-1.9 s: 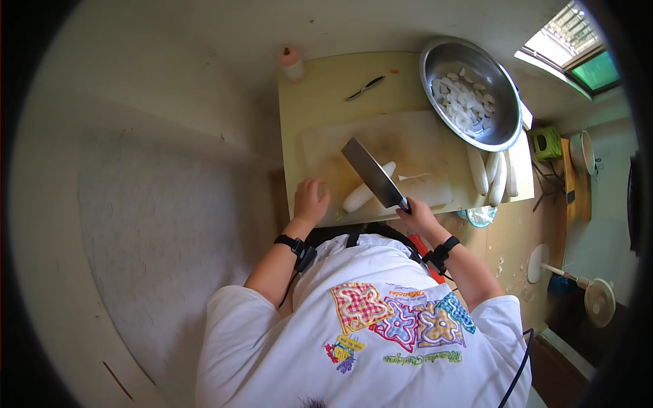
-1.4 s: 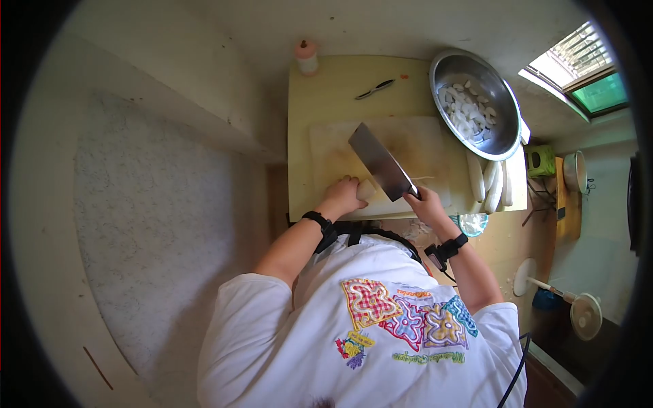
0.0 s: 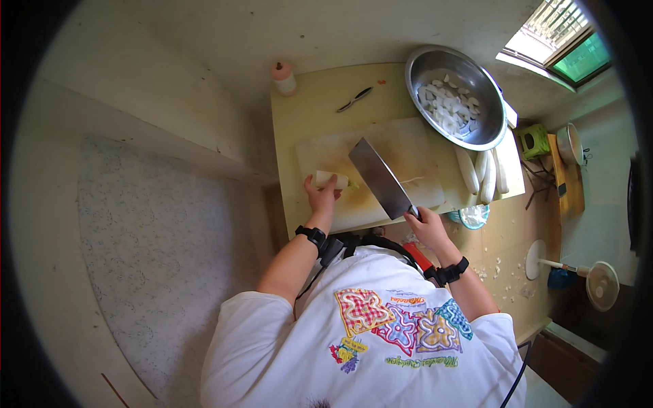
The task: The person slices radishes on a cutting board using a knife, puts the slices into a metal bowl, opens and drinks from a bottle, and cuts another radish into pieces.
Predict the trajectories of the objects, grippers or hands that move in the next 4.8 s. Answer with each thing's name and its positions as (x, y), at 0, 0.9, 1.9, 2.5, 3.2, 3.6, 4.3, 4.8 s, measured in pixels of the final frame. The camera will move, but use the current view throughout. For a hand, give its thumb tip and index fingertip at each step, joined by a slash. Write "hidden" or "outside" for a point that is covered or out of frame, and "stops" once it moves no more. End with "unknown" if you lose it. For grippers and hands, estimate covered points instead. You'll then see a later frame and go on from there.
steel cleaver: (383, 181) (370, 183) (372, 194) (353, 169) (343, 159) (364, 185) (356, 176) (339, 153)
cylindrical white radish piece: (331, 181) (341, 179) (347, 175) stops
green radish stem end: (352, 184) hidden (355, 166) (355, 165) (355, 166) hidden hidden (358, 170)
left hand: (334, 176)/(313, 176) (345, 184)/(338, 174) (347, 181)/(348, 174) (348, 183)/(346, 176) stops
right hand: (405, 215)/(412, 220) (395, 217)/(405, 221) (389, 219)/(398, 219) (376, 198)/(386, 201) (363, 188)/(374, 191) (384, 217)/(392, 220) (375, 208)/(385, 211) (356, 182)/(366, 185)

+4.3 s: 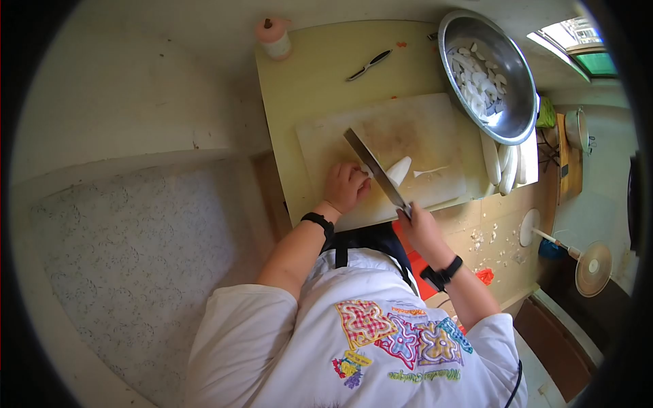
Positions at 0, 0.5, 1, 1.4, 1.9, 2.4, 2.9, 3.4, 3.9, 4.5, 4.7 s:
steel cleaver: (377, 170) (356, 142) (434, 134) (458, 203) (477, 201) (480, 195) (482, 193) (486, 216) (479, 196) (475, 189) (472, 184)
cylindrical white radish piece: (363, 171) (364, 172) (366, 175) (362, 177) (357, 180) (357, 180) (357, 180) (357, 180) (357, 180) (361, 180) (355, 182)
green radish stem end: hidden (379, 162) (379, 162) (377, 157) (430, 176) (427, 173) (424, 170) (571, 236) hidden hidden hidden
thin radish root tail: (428, 171) (428, 171) (428, 171) (428, 171) (428, 171) (439, 164) (428, 162) (579, 236) hidden hidden hidden
left hand: (366, 181)/(365, 176) (366, 181)/(365, 177) (370, 181)/(369, 166) (375, 165)/(371, 148) (427, 177)/(430, 167) (428, 178)/(429, 166) (424, 176)/(423, 163) (577, 231)/(575, 200) (554, 171)/(533, 139) (371, 191)/(359, 179) (399, 190)/(390, 175)
right hand: (400, 212)/(410, 214) (378, 181)/(388, 183) (441, 198)/(447, 201) (458, 248)/(461, 249) (481, 243)/(483, 243) (487, 229)/(488, 230) (489, 227)/(489, 228) (487, 228)/(490, 227) (487, 227)/(490, 225) (485, 225)/(488, 224) (481, 222)/(484, 222)

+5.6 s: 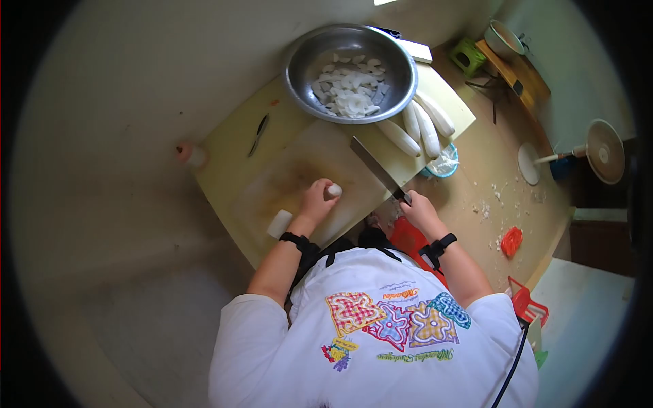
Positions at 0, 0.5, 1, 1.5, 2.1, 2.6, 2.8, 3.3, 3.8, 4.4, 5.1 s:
steel cleaver: (377, 169) (352, 169) (333, 187) stops
left hand: (338, 197)/(330, 185) (302, 182)/(289, 172) (307, 159)/(288, 140) (305, 161)/(300, 147) (303, 164)/(307, 152) (302, 161)/(308, 150) (303, 161)/(309, 150) (304, 160)/(311, 151) (303, 163)/(309, 155) stops
right hand: (401, 202)/(408, 202) (393, 197)/(400, 207) (371, 212)/(384, 215) (368, 213)/(382, 217) (366, 214)/(381, 218) (365, 211)/(381, 217) (366, 209)/(381, 216) (366, 208)/(381, 216) (362, 211)/(378, 219) (361, 210)/(377, 217) (357, 209)/(374, 216)

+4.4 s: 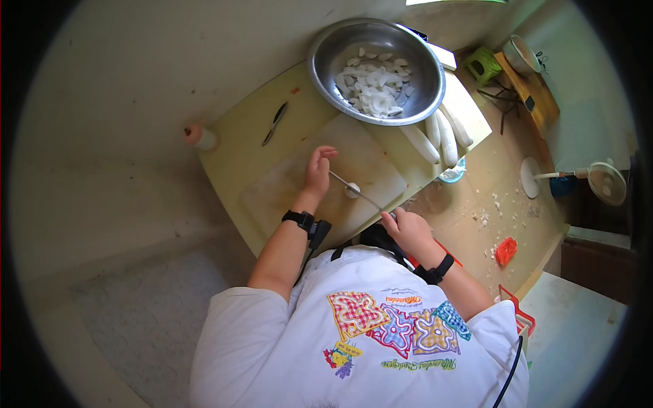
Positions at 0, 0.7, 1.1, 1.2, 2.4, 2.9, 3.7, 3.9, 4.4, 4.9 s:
steel cleaver: (356, 192) (354, 190) (355, 190) (355, 190) (355, 189) (347, 186) (340, 168) (345, 182) (348, 194) (333, 199)
cylindrical white radish piece: hidden hidden hidden hidden hidden (293, 220) (295, 211) (308, 203) (326, 195) (327, 196)
left hand: (325, 159)/(333, 150) (323, 159)/(327, 148) (323, 159)/(326, 147) (324, 161)/(326, 147) (328, 154)/(325, 149) (273, 213)/(259, 206) (296, 221)/(286, 204) (311, 214)/(304, 195) (334, 207)/(323, 186) (281, 166)/(272, 154)
right hand: (384, 216)/(398, 224) (379, 214)/(394, 222) (381, 212)/(395, 221) (381, 212)/(396, 220) (381, 210)/(393, 217) (374, 213)/(386, 221) (372, 203)/(383, 215) (379, 218)/(388, 230) (383, 230)/(390, 240) (367, 232)/(378, 237)

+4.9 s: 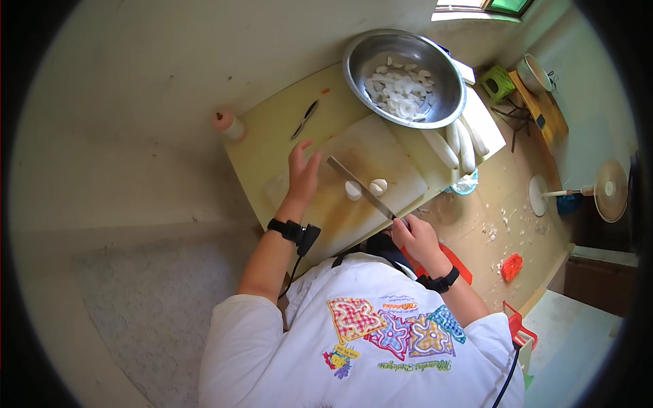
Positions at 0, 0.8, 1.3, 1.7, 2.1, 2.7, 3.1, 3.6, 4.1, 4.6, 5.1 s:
left hand: (317, 153)/(307, 143) (335, 146)/(344, 150) (336, 148)/(346, 153) (335, 146)/(344, 152) (336, 147)/(344, 154) (338, 147)/(345, 155) (337, 148)/(344, 156) (334, 155)/(342, 162) (337, 160)/(343, 168) (334, 159)/(341, 163) (326, 192)/(310, 179)
right hand: (395, 222)/(403, 230) (389, 222)/(400, 231) (385, 223)/(395, 229) (386, 219)/(393, 225) (386, 216)/(395, 224) (388, 212)/(397, 223) (387, 213)/(398, 226) stops

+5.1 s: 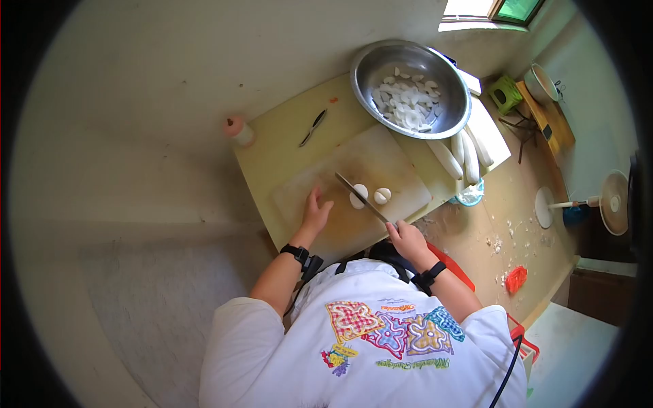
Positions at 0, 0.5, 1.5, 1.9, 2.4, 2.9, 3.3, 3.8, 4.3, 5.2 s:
steel cleaver: (363, 200) (389, 189) (464, 206) (464, 200) (460, 194) (457, 189) (454, 193) (441, 191) (394, 206) (353, 208)
cylindrical white radish piece: (358, 196) (356, 200) (365, 169) (351, 152) stops
tapered white radish piece: (382, 196) (382, 196) (382, 196) (382, 196) (383, 198) (361, 168) (355, 176) (342, 186) (342, 211) (345, 211)
half-cylinder radish piece: hidden (374, 177) (369, 171) (358, 160) stops
left hand: (331, 200)/(317, 186) (370, 209)/(355, 191) (370, 181)/(358, 169) (356, 165)/(345, 148) (387, 211)/(393, 187) (364, 165)/(357, 166) (355, 168)/(353, 179) (342, 185)/(338, 196) (343, 219)/(337, 226) (344, 221)/(345, 209)
right hand: (388, 226)/(398, 234) (423, 220)/(431, 225) (479, 241)/(475, 253) (481, 235)/(479, 250) (480, 225)/(481, 240) (480, 222)/(478, 235) (478, 223)/(478, 236) (468, 218)/(471, 231) (428, 233)/(434, 231) (389, 219)/(401, 221)

